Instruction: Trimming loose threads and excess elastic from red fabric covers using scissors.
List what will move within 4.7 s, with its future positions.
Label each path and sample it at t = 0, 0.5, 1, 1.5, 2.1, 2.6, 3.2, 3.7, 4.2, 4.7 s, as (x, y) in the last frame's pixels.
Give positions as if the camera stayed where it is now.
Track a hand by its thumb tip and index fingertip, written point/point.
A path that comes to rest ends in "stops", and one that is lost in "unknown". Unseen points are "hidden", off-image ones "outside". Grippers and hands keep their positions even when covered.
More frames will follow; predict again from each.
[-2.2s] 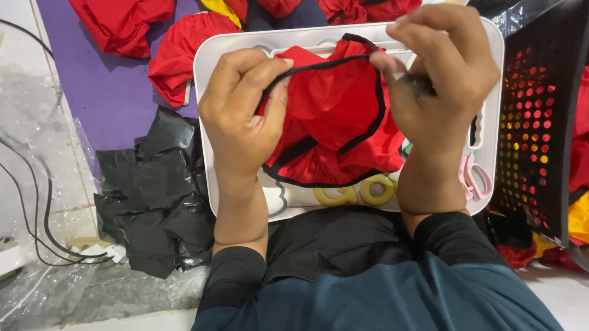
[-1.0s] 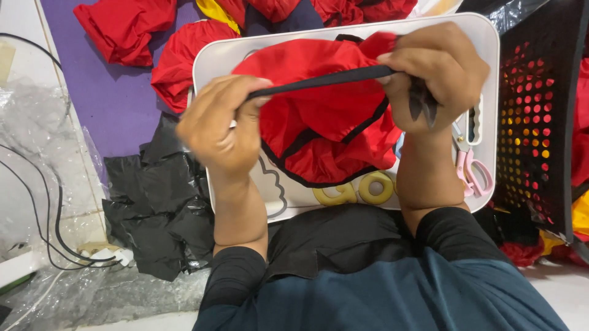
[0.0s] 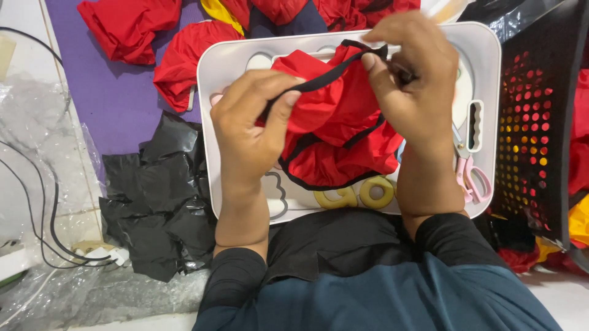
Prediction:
red fabric cover with black elastic trim: (336, 115) (333, 119) (334, 117) (335, 122) (327, 116) (323, 118) (326, 118) (325, 120) (317, 102) (317, 107)
black thread snips: (401, 72) (373, 103) (381, 108) (389, 118) (423, 49) (424, 47) (409, 61) (356, 123) (401, 122) (449, 56)
left hand: (300, 94)/(300, 86) (308, 92)/(323, 76) (310, 92)/(323, 77) (307, 101)/(307, 74) (277, 96)/(276, 110) (268, 115)/(272, 110) (287, 116)/(289, 107) (306, 105)/(311, 99) (265, 92)/(240, 96) (250, 103)/(251, 106)
right hand: (368, 61)/(367, 40) (346, 79)/(359, 50) (378, 94)/(371, 63) (346, 97)/(357, 85) (385, 46)/(390, 50) (388, 55)/(389, 57) (373, 71)/(373, 71) (328, 95)/(331, 87) (382, 78)/(395, 76) (403, 61)/(404, 58)

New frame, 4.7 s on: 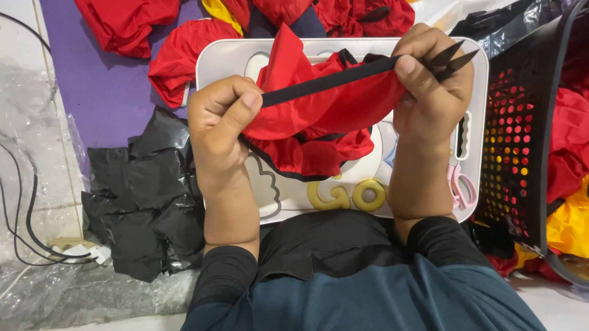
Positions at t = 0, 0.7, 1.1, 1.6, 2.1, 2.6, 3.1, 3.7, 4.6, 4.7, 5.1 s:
red fabric cover with black elastic trim: (318, 106) (313, 110) (313, 111) (315, 107) (323, 114) (327, 98) (324, 103) (322, 112) (313, 115) stops
black thread snips: (446, 63) (446, 46) (442, 42) (429, 62) (371, 126) (409, 114) (420, 89) (377, 80) (325, 93) (325, 93) (340, 89)
left hand: (252, 99)/(252, 102) (238, 105)/(253, 104) (236, 104)/(247, 105) (280, 102)/(282, 105) (316, 101)/(326, 92) (306, 92)/(302, 84) (294, 95)/(301, 96) (293, 116)/(296, 104) (301, 104)/(295, 89) stops
right hand: (402, 66)/(404, 63) (414, 58)/(406, 59) (413, 59)/(403, 60) (387, 68)/(384, 61) (327, 105)/(341, 77) (383, 65)/(393, 64) (387, 65)/(387, 76) (342, 77)/(342, 78) (320, 110)/(328, 81) (319, 109)/(327, 81) (330, 106)/(341, 77)

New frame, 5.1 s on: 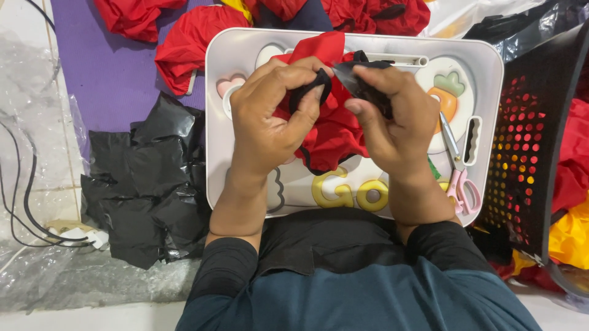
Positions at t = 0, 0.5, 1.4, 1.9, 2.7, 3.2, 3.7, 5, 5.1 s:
black thread snips: (359, 84) (344, 88) (342, 90) (355, 83) (346, 88) (340, 88) (346, 91) (352, 87) (347, 87)
right hand: (347, 101)/(361, 72) (339, 103)/(350, 79) (333, 105)/(346, 78) (345, 99)/(358, 70) (339, 102)/(351, 79) (335, 108)/(348, 80) (339, 109)/(347, 79) (342, 104)/(356, 74) (336, 105)/(350, 77)

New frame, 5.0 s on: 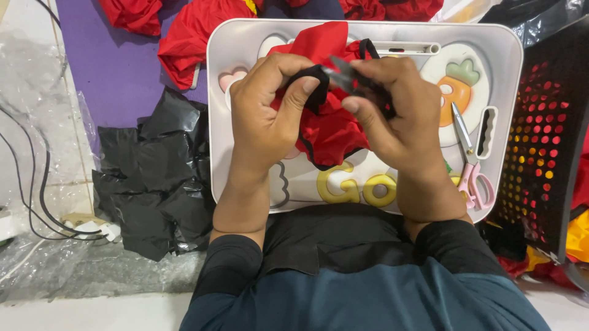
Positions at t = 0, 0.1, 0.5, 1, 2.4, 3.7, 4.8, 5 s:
black thread snips: (353, 81) (348, 81) (343, 88) (356, 84) (352, 81) (355, 84) (351, 84) (342, 81)
left hand: (317, 82)/(316, 73) (319, 81)/(316, 76) (323, 89)/(315, 83) (318, 88)/(319, 82) (318, 76)/(316, 83) (319, 89)/(310, 79) (304, 76)/(292, 66) (308, 81)/(297, 68)
right hand: (343, 99)/(358, 67) (338, 100)/(352, 70) (337, 104)/(346, 72) (348, 104)/(358, 71) (346, 96)/(358, 73) (348, 102)/(359, 75) (346, 102)/(356, 73) (337, 99)/(351, 71)

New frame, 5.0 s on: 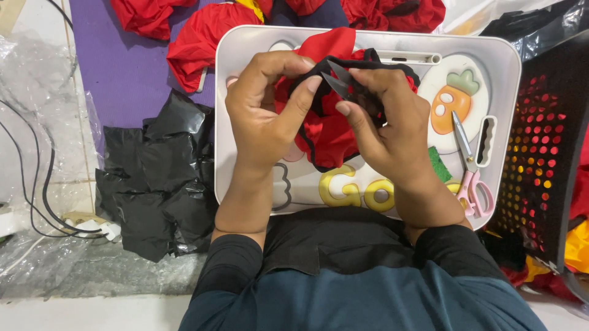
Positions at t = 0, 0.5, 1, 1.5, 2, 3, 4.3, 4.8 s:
black thread snips: (348, 85) (348, 87) (345, 85) (347, 85) (374, 82) (352, 84) (354, 84) (361, 83)
left hand: (315, 84)/(305, 72) (322, 88)/(315, 75) (323, 91)/(317, 72) (326, 88)/(311, 66) (321, 86)/(308, 65) (327, 83)/(310, 65) (329, 88)/(304, 62) (329, 91)/(301, 61)
right hand: (342, 103)/(356, 75) (342, 105)/(357, 78) (341, 98)/(356, 77) (344, 95)/(357, 78) (362, 93)/(385, 66) (349, 93)/(359, 77) (351, 94)/(360, 76) (356, 92)/(369, 73)

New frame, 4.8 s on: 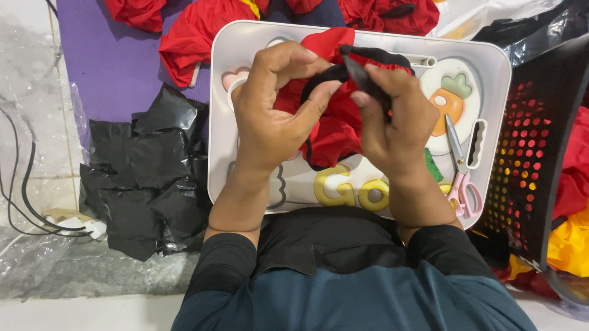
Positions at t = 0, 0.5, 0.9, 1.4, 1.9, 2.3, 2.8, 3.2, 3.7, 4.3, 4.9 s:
red fabric cover with black elastic trim: (339, 101) (352, 101) (356, 103) (366, 101) (362, 102) (336, 110) (337, 115) (334, 113) (342, 114) (350, 93) (348, 94)
black thread snips: (364, 81) (406, 81) (386, 114) (408, 95) (426, 79) (439, 59) (402, 57) (355, 70) (394, 55) (446, 76) (475, 32)
left hand: (334, 87)/(309, 55) (329, 83)/(341, 67) (342, 102)/(339, 83) (352, 88)/(354, 75) (350, 84)/(357, 73) (328, 87)/(344, 88) (320, 88)/(323, 77) (320, 90)/(313, 81) (320, 90)/(318, 81) (312, 88)/(296, 124) (301, 87)/(308, 95)
right hand: (358, 91)/(373, 72) (385, 98)/(410, 60) (365, 104)/(377, 88) (377, 77)/(401, 73) (375, 76)/(387, 57) (392, 54)/(389, 49) (392, 71)/(404, 37) (356, 87)/(361, 61) (390, 69)/(399, 44) (404, 51)/(434, 62) (444, 48)/(453, 37)

